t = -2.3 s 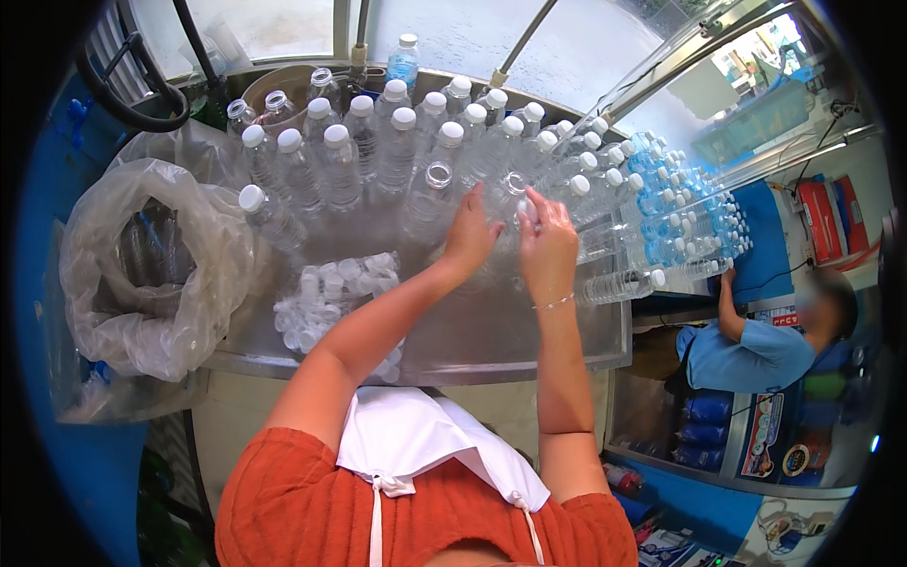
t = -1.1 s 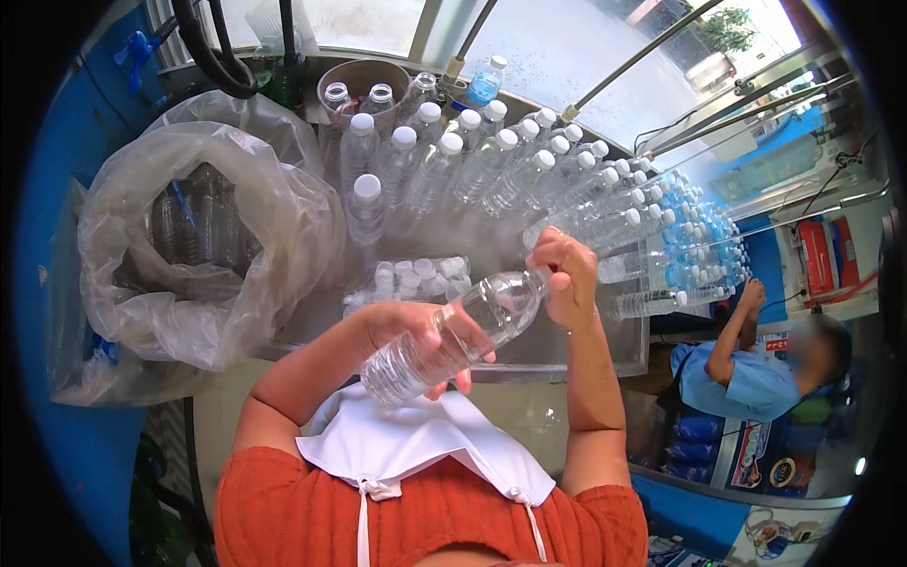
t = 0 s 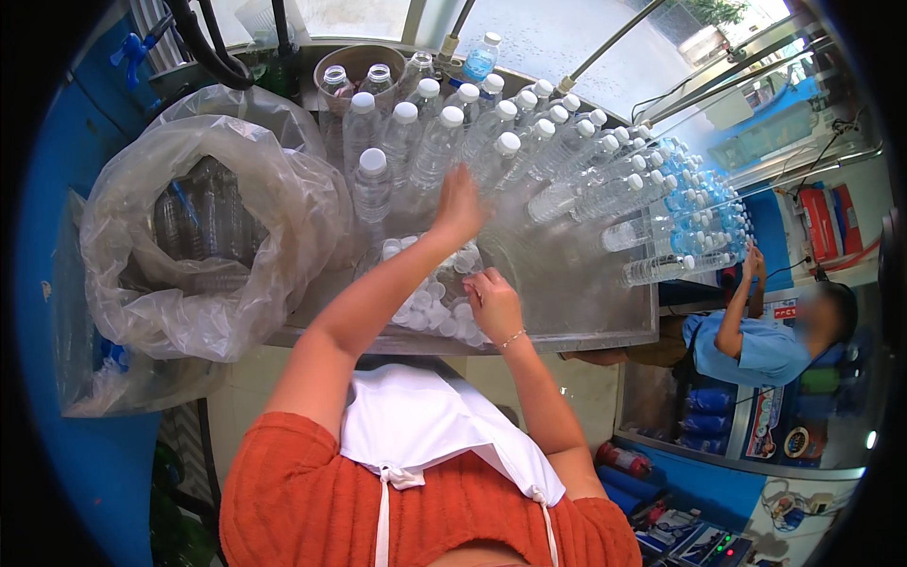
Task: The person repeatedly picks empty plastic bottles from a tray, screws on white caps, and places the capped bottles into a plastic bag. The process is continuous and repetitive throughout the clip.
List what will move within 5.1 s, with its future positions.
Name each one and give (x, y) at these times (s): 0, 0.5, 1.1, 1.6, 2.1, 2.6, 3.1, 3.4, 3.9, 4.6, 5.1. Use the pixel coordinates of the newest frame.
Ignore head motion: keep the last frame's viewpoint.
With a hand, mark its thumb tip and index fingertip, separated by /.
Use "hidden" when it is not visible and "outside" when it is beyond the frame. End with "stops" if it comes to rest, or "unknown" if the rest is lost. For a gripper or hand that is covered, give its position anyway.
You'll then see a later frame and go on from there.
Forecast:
clear plastic bottle: (371, 189) (372, 184) (412, 256) (399, 286) (365, 297) (384, 259) (380, 190) (386, 176) (377, 177) stops
white bottle cap: hidden hidden hidden hidden hidden hidden hidden hidden hidden (466, 291) (486, 297)
left hand: (489, 206)/(471, 169) (392, 208)/(357, 181) (416, 297)/(422, 249) (395, 330)/(431, 289) (362, 338)/(406, 311) (389, 299)/(398, 252) (400, 219)/(375, 178) (397, 205)/(368, 167) (267, 252)/(276, 243) (287, 225)/(277, 195) (210, 213)/(220, 211)
right hand: (471, 287)/(470, 283) (376, 177)/(371, 148) (456, 181)/(443, 168) (456, 205)/(455, 208) (443, 210)/(450, 229) (433, 194)/(446, 202) (379, 175)/(393, 154) (418, 235)/(423, 215) (459, 292)/(458, 286) (469, 293)/(468, 286) (486, 297)/(491, 292)

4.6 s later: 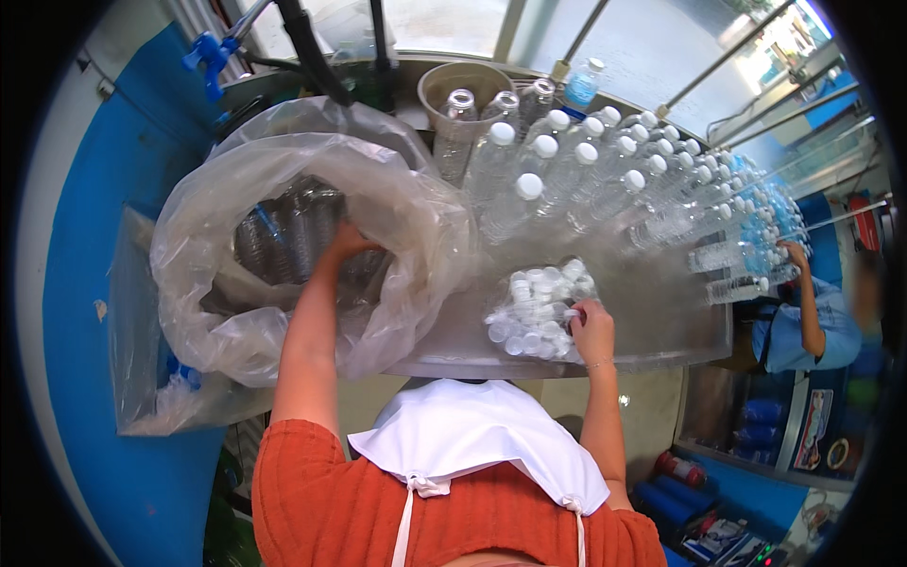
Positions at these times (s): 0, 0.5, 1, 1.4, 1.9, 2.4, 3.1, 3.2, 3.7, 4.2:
clear plastic bottle: (660, 228) (660, 228) (660, 228) (660, 228) (660, 228) (666, 222) (645, 217) (637, 215) stops
clear plastic bottle: hidden (334, 255) (495, 330) (533, 284) (569, 259) (567, 250) (578, 255) (584, 256) (664, 251) (672, 215)
clear plastic bottle: hidden (304, 217) (443, 297) (479, 286) (478, 292) stops
white bottle cap: (574, 315) (593, 321) (605, 314) (623, 316) hidden hidden hidden hidden hidden hidden
left hand: (379, 244)/(366, 213) (299, 234)/(309, 230) (440, 398)/(448, 332) (513, 339)/(499, 296) (553, 288)/(568, 234) (580, 263)/(590, 217) (589, 279)/(586, 229) (596, 280)/(594, 230) (673, 276)/(681, 233) (659, 237)/(661, 203)
right hand: (577, 317)/(576, 310) (593, 320)/(598, 316) (609, 315)/(605, 305) (627, 314)/(622, 305) (650, 237)/(663, 228) (642, 223)/(659, 217) (616, 227)/(638, 216) (622, 227)/(628, 216) (681, 232)/(674, 216) (641, 201)/(649, 176)

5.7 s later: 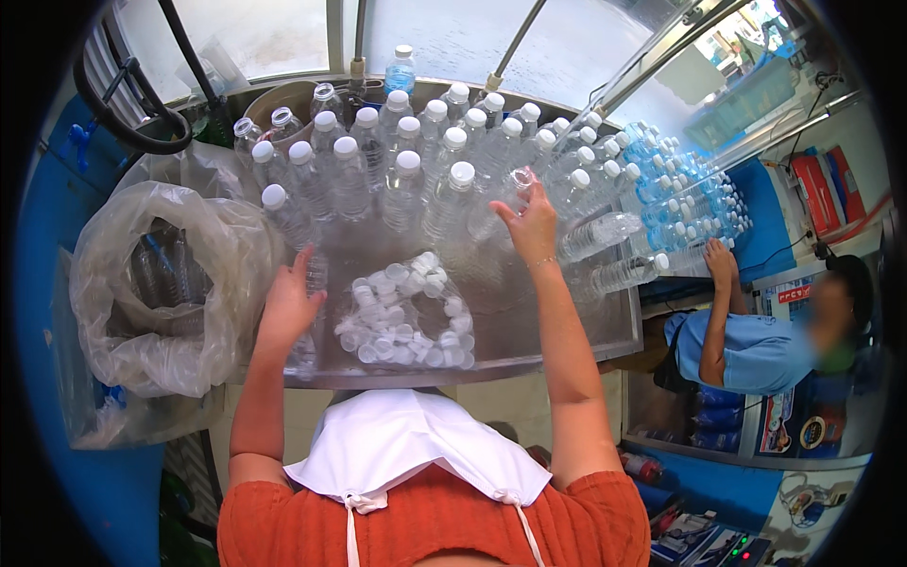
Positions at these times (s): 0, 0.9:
clear plastic bottle: (306, 312) (492, 302)
clear plastic bottle: (599, 235) (573, 241)
left hand: (318, 293)/(307, 246) (466, 279)/(475, 271)
right hand: (492, 203)/(530, 170) (567, 226)/(600, 218)

